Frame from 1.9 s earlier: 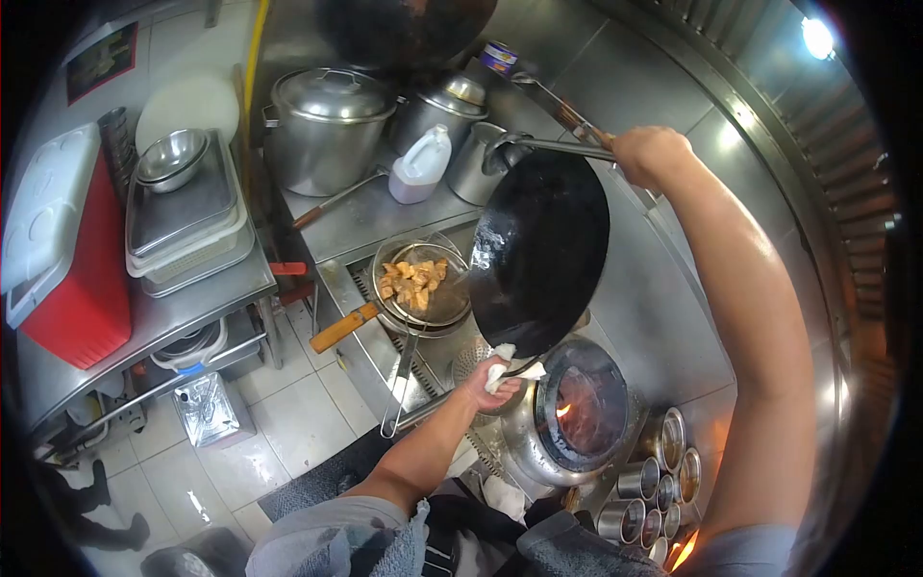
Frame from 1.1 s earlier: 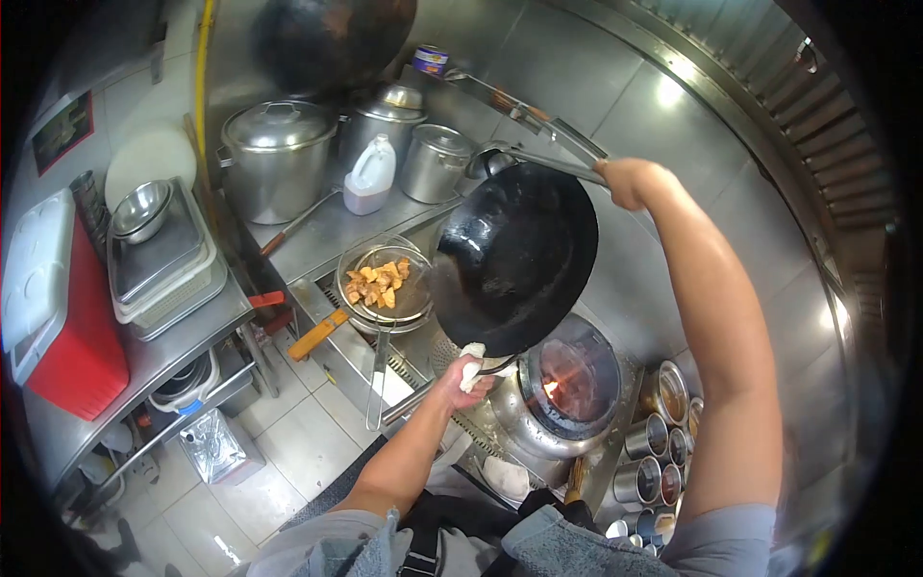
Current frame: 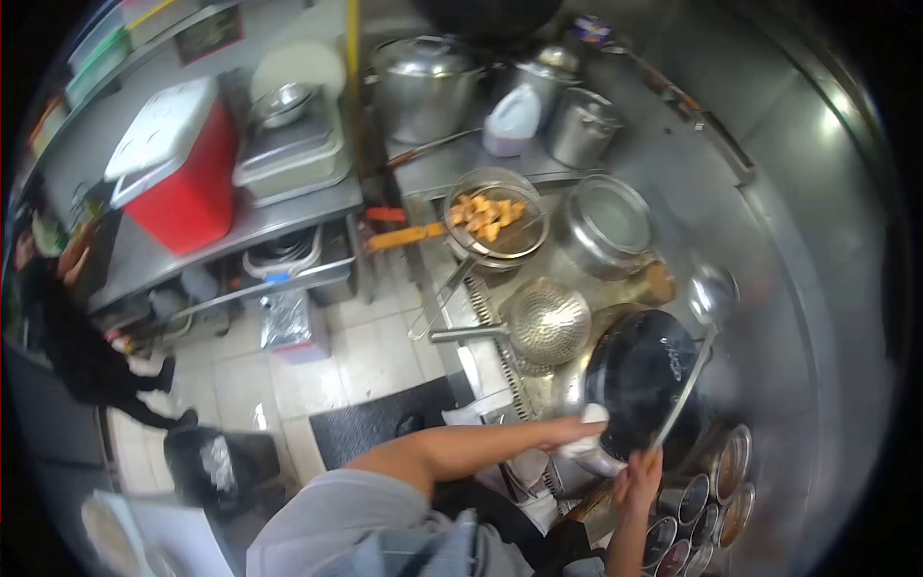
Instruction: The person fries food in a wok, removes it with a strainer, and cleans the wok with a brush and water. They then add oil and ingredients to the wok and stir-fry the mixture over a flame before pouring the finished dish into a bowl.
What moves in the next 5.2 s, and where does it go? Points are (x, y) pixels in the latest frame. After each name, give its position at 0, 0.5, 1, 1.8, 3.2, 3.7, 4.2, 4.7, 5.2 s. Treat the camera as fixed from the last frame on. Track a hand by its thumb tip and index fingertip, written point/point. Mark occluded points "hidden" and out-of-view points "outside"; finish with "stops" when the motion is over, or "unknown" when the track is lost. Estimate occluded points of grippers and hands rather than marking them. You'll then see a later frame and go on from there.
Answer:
long steel ladle: (687, 384) (625, 228) (657, 229) (668, 500) (625, 237) (624, 219) (695, 317) (691, 501) (584, 546)
white cloth: (587, 428) (270, 365) (331, 372) (354, 410) (258, 409) (227, 456) (223, 392) (312, 363) (600, 444)
left hand: (604, 420)/(597, 431) (283, 355)/(295, 356) (336, 353)/(338, 356) (367, 414)/(364, 412) (267, 403)/(265, 408) (232, 446)/(232, 458) (235, 387)/(231, 394) (325, 369)/(329, 365) (617, 426)/(608, 439)
right hand: (632, 453)/(648, 439) (597, 254)/(608, 243) (676, 249)/(674, 249) (666, 528)/(663, 530) (591, 257)/(617, 247) (646, 210)/(645, 207) (726, 317)/(727, 329) (619, 538)/(657, 528) (519, 570)/(553, 565)

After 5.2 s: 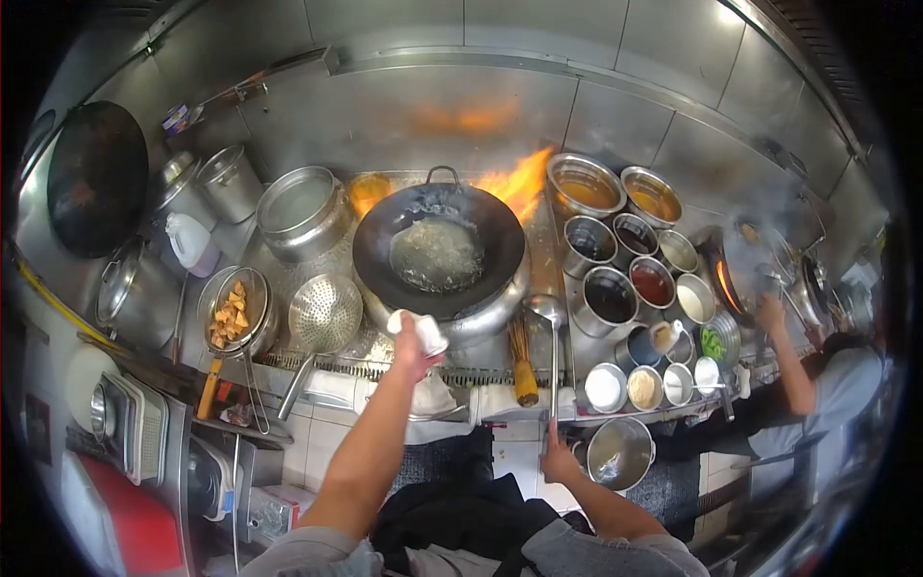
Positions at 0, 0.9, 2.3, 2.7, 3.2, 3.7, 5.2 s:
black wok: (438, 248) (432, 243) (416, 251) (410, 244) (417, 235) (436, 230) (432, 245)
long steel ladle: (554, 378) (541, 392) stops
white cloth: (420, 330) (371, 292) (347, 287) (329, 266) (332, 257) (356, 277) (422, 320)
bamboo wok brush: (522, 361) (410, 265) (436, 239) (503, 279) (547, 298) (515, 281) (480, 163)
left hand: (405, 309)/(424, 318) (364, 286)/(344, 287) (344, 281)/(340, 269) (325, 269)/(321, 252) (335, 264)/(320, 246) (365, 288)/(343, 262) (413, 300)/(411, 309)
right hand: (546, 450)/(560, 415) (419, 276)/(412, 245) (435, 270)/(444, 241) (506, 285)/(501, 285) (543, 310)/(548, 305) (513, 279)/(515, 280) (468, 188)/(484, 184)

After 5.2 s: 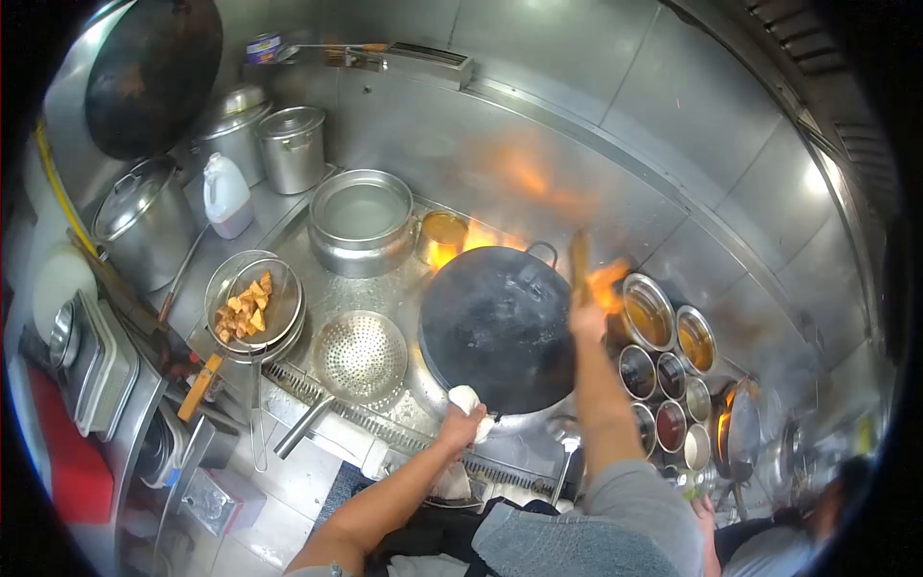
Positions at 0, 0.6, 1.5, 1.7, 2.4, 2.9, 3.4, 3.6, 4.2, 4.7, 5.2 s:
long steel ladle: (564, 469) (564, 469) (564, 469) (555, 500) (555, 494) (556, 502) stops
white cloth: (469, 408) (468, 405) (360, 429) (359, 434) stops
bamboo wok brush: (580, 268) (531, 302) (536, 475) stops
left hand: (482, 402)/(472, 406) (480, 403)/(463, 397) (365, 449)/(350, 416) (360, 448)/(342, 418) (488, 550)/(495, 536) (497, 539)/(500, 511) (449, 526)/(460, 518) (412, 533)/(421, 537) outside outside outside
right hand: (567, 298)/(580, 296) (534, 323)/(542, 311) (543, 501)/(558, 488) (533, 555)/(553, 537) (522, 562)/(535, 556) outside outside outside outside unknown

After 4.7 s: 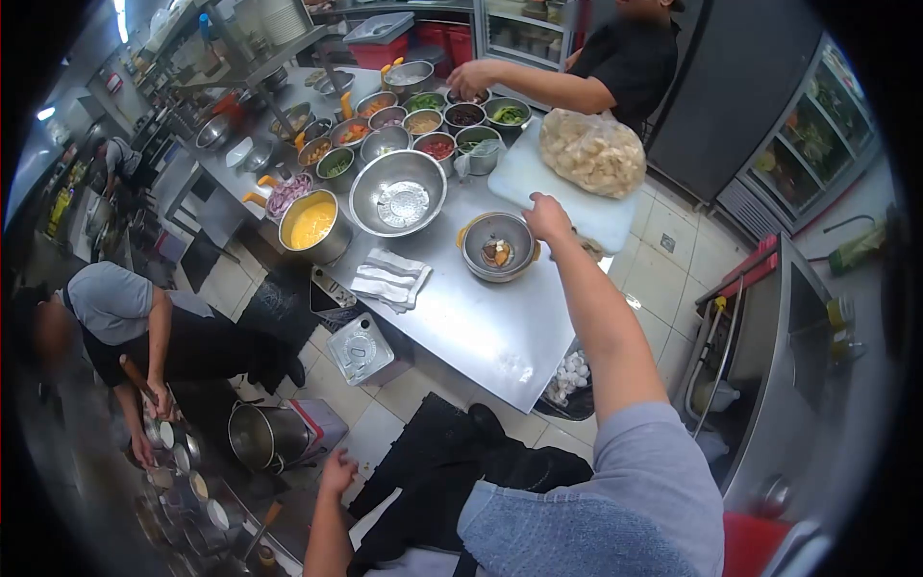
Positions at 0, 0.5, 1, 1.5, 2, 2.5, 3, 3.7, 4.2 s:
long steel ladle: (255, 539) (255, 539) (255, 539) (255, 539) (255, 539) (255, 539) (245, 549) (181, 574) outside
small steel bowl: (499, 245) (512, 243) (502, 338) (476, 350) (371, 414) outside outside outside outside
ginger and garlic pieces: (499, 252) (517, 248) (502, 345) (472, 349) (366, 417) outside outside outside outside
left hand: (357, 462)/(349, 451) (392, 423)/(388, 406) (473, 352)/(468, 350) (447, 360)/(441, 359) (338, 440)/(334, 442) outside outside outside outside
right hand: (530, 212)/(534, 204) (537, 248)/(539, 245) (524, 354)/(523, 352) (528, 363)/(527, 368) (441, 392)/(442, 392) (232, 542)/(225, 537) (260, 528)/(248, 524) outside outside

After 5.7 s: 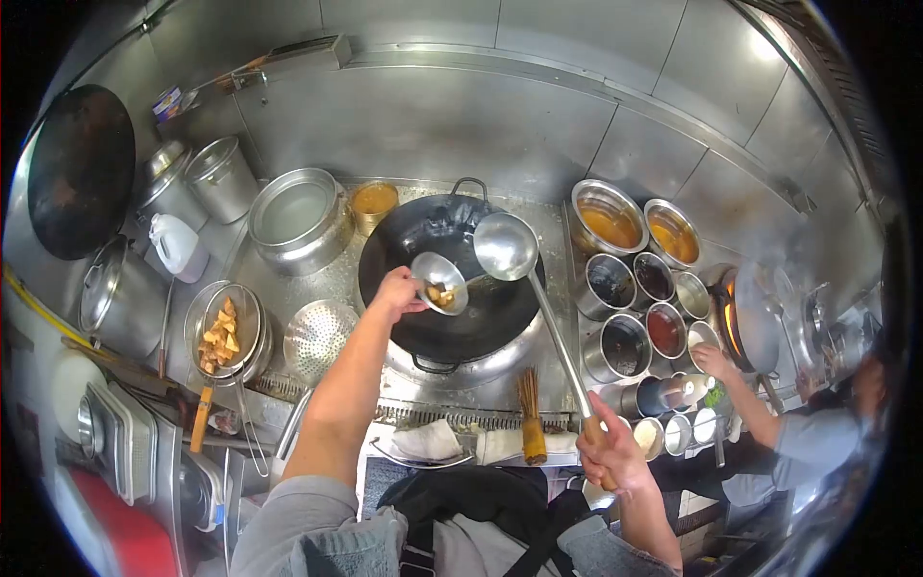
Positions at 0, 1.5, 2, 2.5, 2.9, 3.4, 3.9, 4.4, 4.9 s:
long steel ladle: (555, 339) (604, 562) (613, 558) outside (560, 526) (585, 504) (607, 559) (617, 576) (591, 547)
small steel bowl: (438, 284) (469, 342) (487, 446) (511, 430) (483, 367) (425, 274) (443, 320) (415, 322) (366, 294)
left hand: (423, 279)/(419, 277) (436, 345)/(432, 346) (455, 449)/(452, 451) (480, 432)/(475, 434) (467, 363)/(460, 365) (418, 296)/(421, 284) (423, 335)/(410, 340) (398, 340)/(385, 348) (348, 310)/(342, 316)
right hand: (590, 453)/(594, 393) outside outside/(598, 565) outside outside/(581, 557) outside/(583, 564) outside/(598, 569) outside outside

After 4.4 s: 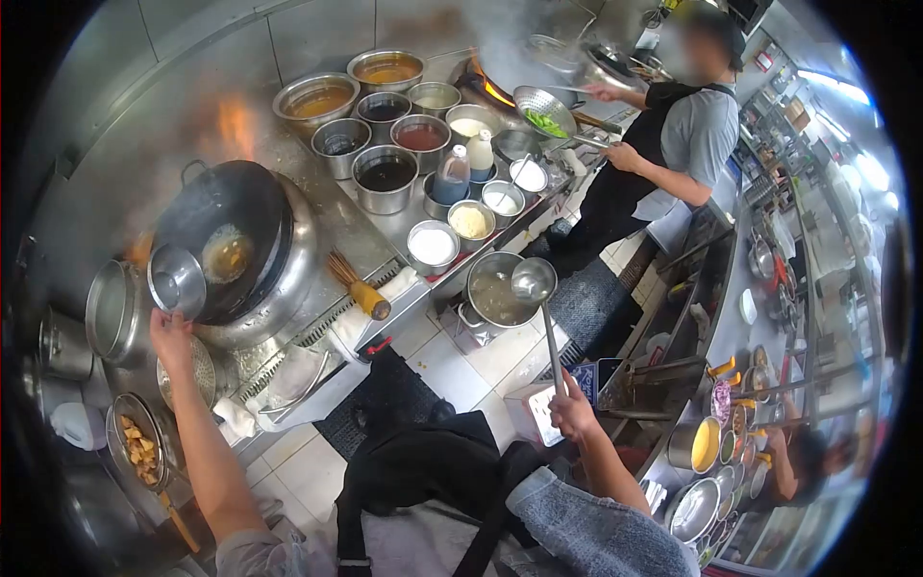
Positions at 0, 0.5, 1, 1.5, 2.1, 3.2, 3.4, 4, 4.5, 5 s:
long steel ladle: (551, 346) (429, 315) (258, 241) (438, 363) (562, 535) (567, 373) (566, 367) (608, 348) (632, 315) (636, 325)
small steel bowl: (176, 281) (144, 296) (100, 284) (227, 174) (640, 554) hidden hidden hidden hidden hidden
small metal seasoning spoon: (515, 179) (515, 179) (515, 179) (515, 179) (515, 179) (515, 179) (515, 179) (516, 193) (531, 170) (530, 163)
left hand: (177, 305)/(174, 318) (143, 318)/(143, 326) (99, 313)/(100, 322) (194, 218)/(196, 206) (636, 539)/(634, 535) (633, 353)/(644, 408) (538, 156)/(539, 162) (524, 181)/(517, 181) (516, 152)/(517, 156) (517, 146)/(519, 154)
right hand: (553, 398)/(563, 369) (510, 419)/(493, 372) (340, 301)/(308, 261) (486, 465)/(485, 421) outside/(537, 571) (559, 460)/(565, 439) (550, 445)/(558, 427) (597, 429)/(602, 413) (631, 387)/(633, 372) (627, 393)/(633, 380)

